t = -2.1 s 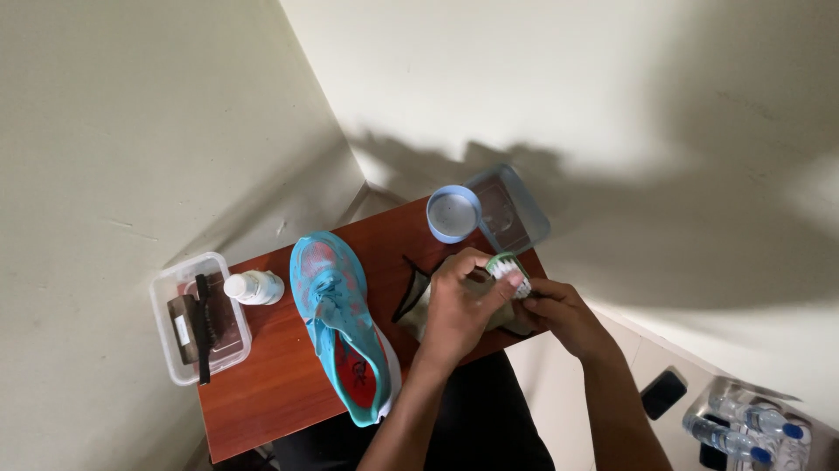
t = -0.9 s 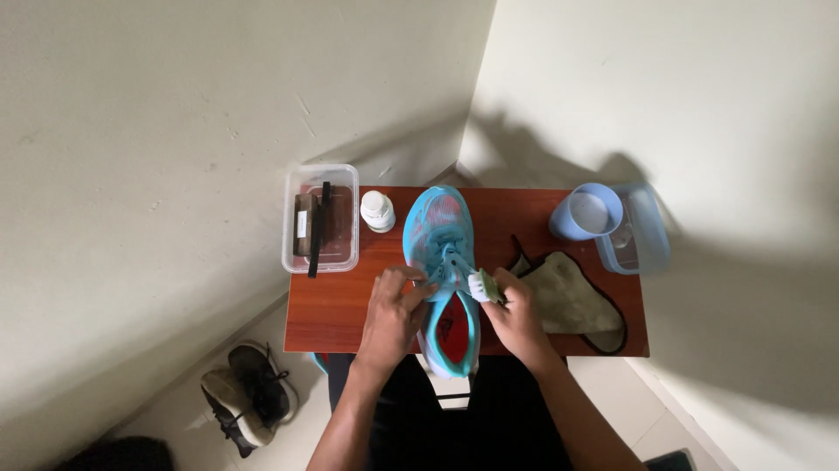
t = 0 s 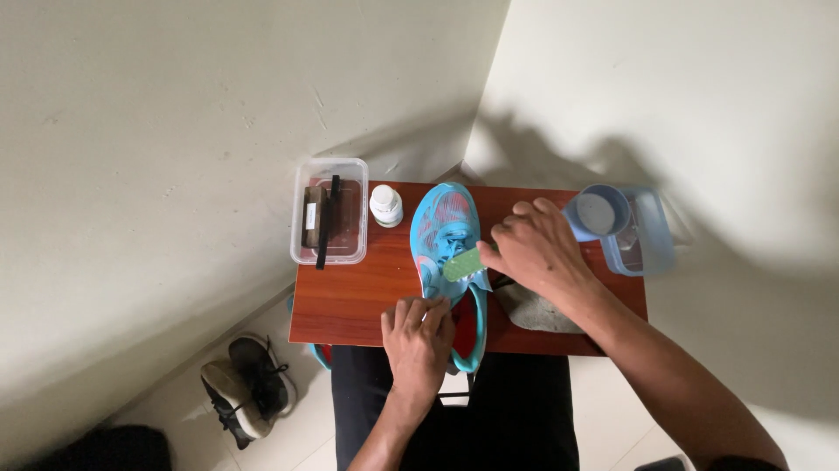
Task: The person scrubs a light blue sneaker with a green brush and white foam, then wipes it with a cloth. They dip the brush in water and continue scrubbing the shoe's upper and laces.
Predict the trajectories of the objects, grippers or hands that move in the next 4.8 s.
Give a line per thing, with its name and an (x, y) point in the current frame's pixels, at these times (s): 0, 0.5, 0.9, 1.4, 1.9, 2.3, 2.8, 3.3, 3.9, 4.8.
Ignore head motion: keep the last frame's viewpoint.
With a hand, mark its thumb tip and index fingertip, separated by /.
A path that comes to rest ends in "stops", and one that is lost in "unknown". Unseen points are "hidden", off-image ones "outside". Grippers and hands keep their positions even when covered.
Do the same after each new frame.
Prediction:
green brush with white bristles: (468, 263) (470, 255) (469, 261) (468, 263) (465, 274) (481, 276) (462, 288) (463, 280) (469, 256) (471, 268)
light blue sneaker: (451, 272) (450, 272) (450, 273) (450, 276) (455, 285) (458, 286) (459, 286) (456, 287) stops
left hand: (444, 308)/(448, 303) (444, 312)/(435, 289) (450, 310)/(448, 288) (447, 309)/(451, 294) (447, 318)/(446, 306) (444, 321)/(449, 313) stops
right hand: (478, 243)/(512, 246) (489, 237)/(521, 255) (480, 247)/(511, 259) (478, 250)/(506, 258) (480, 259)/(510, 268) (499, 253)/(528, 265) (476, 263)/(501, 272) (477, 252)/(504, 270) (484, 230)/(512, 247) (489, 243)/(516, 260)

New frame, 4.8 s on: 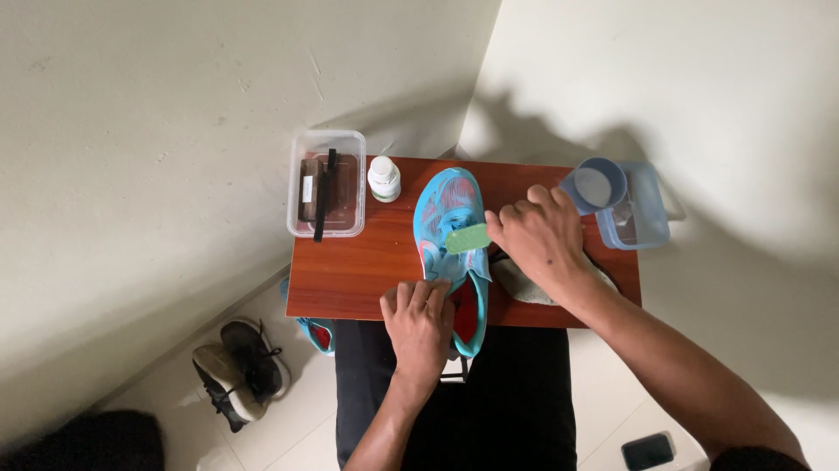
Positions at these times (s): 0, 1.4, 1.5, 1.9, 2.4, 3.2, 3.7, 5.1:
green brush with white bristles: (472, 238) (468, 256) (473, 249) (478, 237) (502, 290) (497, 292) (468, 276) (463, 269)
left hand: (438, 294)/(447, 289) (440, 295)/(446, 293) (440, 296)/(447, 293) (451, 283)/(448, 261) (436, 279)/(436, 268) (441, 282)/(436, 268) (447, 282)/(439, 279) (441, 280)/(433, 283)
right hand: (490, 213)/(517, 230) (488, 234)/(518, 255) (494, 228)/(521, 257) (500, 244)/(503, 253) (518, 325)/(520, 293) (512, 330)/(511, 301) (484, 314)/(475, 286) (479, 312)/(475, 280)

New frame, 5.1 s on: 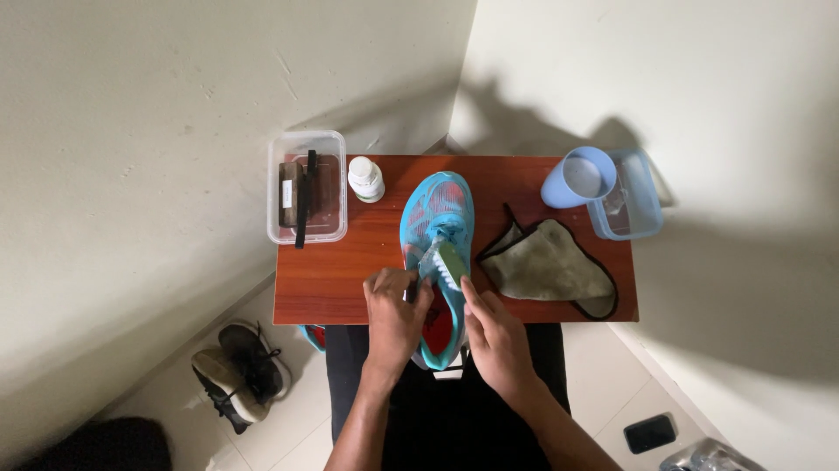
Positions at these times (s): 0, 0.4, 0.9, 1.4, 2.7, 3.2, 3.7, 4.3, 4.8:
green brush with white bristles: (451, 268) (447, 252) (433, 249) (431, 271) (428, 265) (443, 268) (431, 272) (436, 284) (429, 263)
left hand: (428, 281)/(421, 284) (428, 278)/(420, 290) (426, 277)/(421, 291) (416, 275)/(419, 290) stops
right hand: (469, 312)/(463, 279) (464, 296)/(460, 262) (454, 288)/(440, 260) (450, 313)/(434, 284) (447, 308)/(440, 274) (464, 314)/(456, 280) (451, 316)/(444, 283) (455, 332)/(448, 295) (446, 312)/(439, 274)

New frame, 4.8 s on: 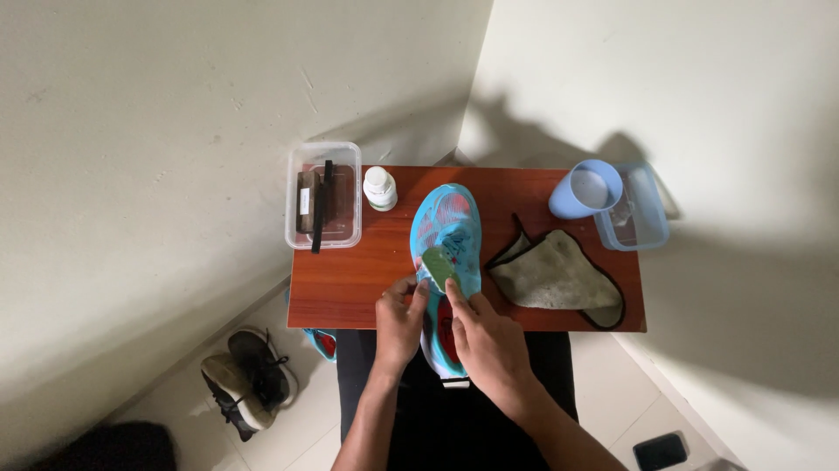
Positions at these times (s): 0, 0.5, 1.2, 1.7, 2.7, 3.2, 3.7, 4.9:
green brush with white bristles: (440, 270) (457, 247) (460, 234) (461, 228) (469, 256) (439, 253) (443, 277) (441, 253)
left hand: (425, 282)/(433, 279) (427, 279)/(431, 286) (434, 284)/(433, 285) (443, 284)/(442, 282) (450, 298)/(450, 291) (431, 286)/(432, 284) (426, 286)/(430, 282) (433, 294)/(417, 279)
right hand: (456, 318)/(449, 281) (471, 291)/(465, 259) (471, 268)/(466, 243) (475, 263)/(464, 236) (492, 290)/(472, 262) (460, 290)/(448, 260) (462, 321)/(450, 285) (458, 292)/(444, 264)

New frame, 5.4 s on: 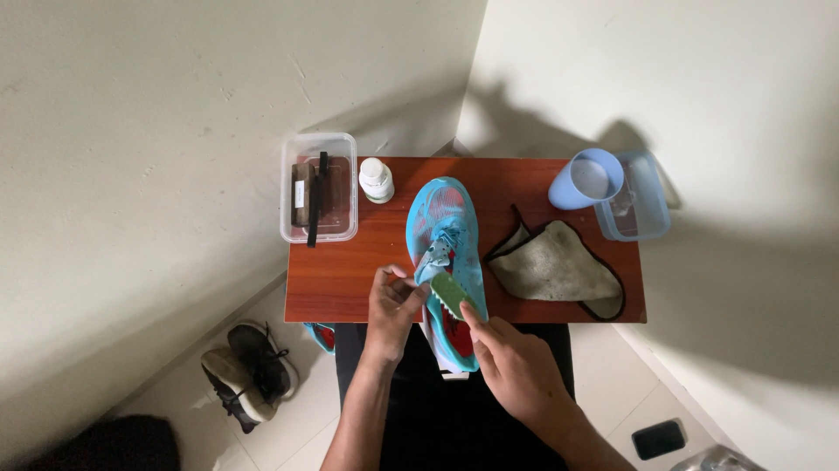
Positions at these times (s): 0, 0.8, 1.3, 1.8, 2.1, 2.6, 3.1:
green brush with white bristles: (451, 296) (454, 287) (444, 251) (444, 281) (450, 305) (473, 225) (464, 239)
left hand: (429, 285)/(407, 274) (425, 285)/(405, 280) (428, 286)/(407, 282) (429, 286)/(406, 279) (427, 284)/(406, 276) (450, 299)/(444, 271) (448, 309)/(445, 283)
right hand: (479, 339)/(457, 309) (471, 333)/(465, 295) (460, 288)/(455, 255) (463, 326)/(450, 292) (472, 348)/(456, 313) (482, 256)/(484, 228) (479, 273)/(481, 285)

